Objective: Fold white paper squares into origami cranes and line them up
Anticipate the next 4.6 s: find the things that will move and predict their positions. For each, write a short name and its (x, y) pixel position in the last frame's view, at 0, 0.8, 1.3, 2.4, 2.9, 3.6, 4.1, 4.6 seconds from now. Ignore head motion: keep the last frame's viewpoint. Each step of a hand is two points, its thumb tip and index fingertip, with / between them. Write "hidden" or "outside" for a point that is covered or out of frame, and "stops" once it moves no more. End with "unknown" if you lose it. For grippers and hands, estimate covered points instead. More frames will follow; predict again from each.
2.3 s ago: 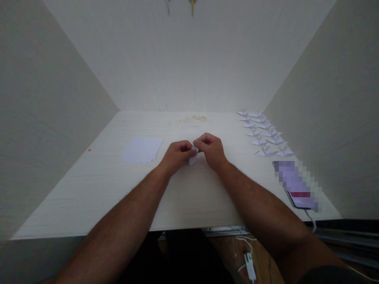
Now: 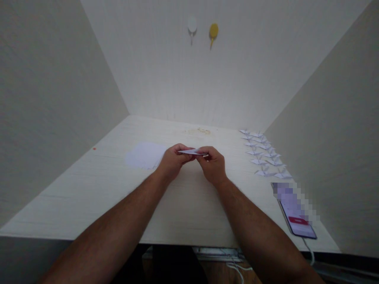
partly folded white paper crane: (192, 152) (192, 149) (195, 154) (196, 159) (196, 160) (195, 157) (194, 153) (194, 153)
left hand: (195, 156)/(189, 152) (191, 152)/(188, 147) (195, 157)/(191, 152) (196, 160)/(194, 158) (196, 159)/(194, 158) (195, 158)/(190, 154) stops

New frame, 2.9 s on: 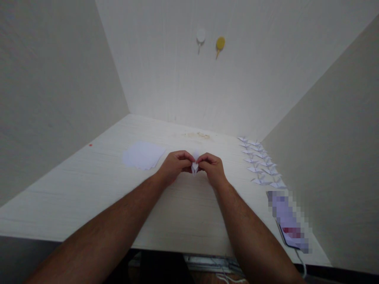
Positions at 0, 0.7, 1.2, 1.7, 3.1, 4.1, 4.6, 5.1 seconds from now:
left hand: (195, 163)/(193, 161) (194, 161)/(190, 157) (194, 161)/(190, 158) (193, 161)/(190, 157) (193, 160)/(188, 152) (195, 162)/(193, 159) stops
right hand: (198, 163)/(198, 163) (195, 161)/(199, 161) (194, 161)/(196, 164) (193, 161)/(196, 165) (191, 161)/(195, 161) (196, 159)/(199, 160) (194, 160)/(196, 162) (195, 162)/(197, 162)

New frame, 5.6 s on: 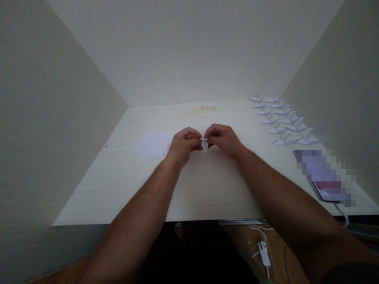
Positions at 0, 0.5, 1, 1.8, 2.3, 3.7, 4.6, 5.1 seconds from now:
partly folded white paper crane: (204, 143) (204, 144) (203, 143) (203, 141) (202, 135) stops
left hand: (203, 140)/(199, 137) (203, 139)/(199, 139) (202, 139)/(197, 138) (202, 139)/(197, 134) (204, 137)/(200, 133) (201, 133)/(202, 134) stops

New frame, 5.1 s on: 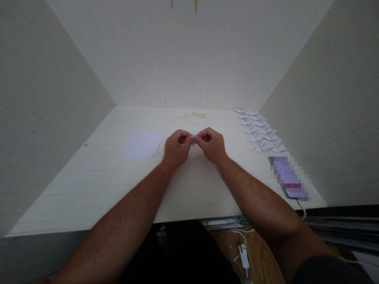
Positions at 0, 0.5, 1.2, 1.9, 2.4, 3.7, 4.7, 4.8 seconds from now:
left hand: (191, 137)/(191, 138) (193, 141)/(193, 139) (196, 145)/(192, 142) (193, 140)/(188, 139) (191, 140)/(188, 137) (193, 140)/(189, 141) (193, 144)/(190, 143) (194, 144)/(190, 143)
right hand: (194, 137)/(198, 139) (193, 140)/(197, 137) (193, 142)/(196, 144) (188, 147)/(193, 140) (190, 141)/(193, 141) (195, 139)/(198, 133) stops

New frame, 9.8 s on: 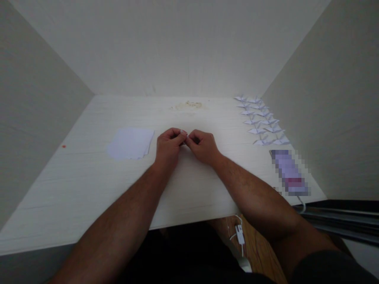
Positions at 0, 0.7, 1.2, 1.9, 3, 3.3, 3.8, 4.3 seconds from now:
right hand: (184, 138)/(190, 144) (188, 133)/(193, 136) (187, 134)/(191, 137) (189, 134)/(193, 137) (192, 135)/(195, 133) (191, 135)/(192, 137) (194, 132)/(197, 137) (197, 129)/(203, 136)

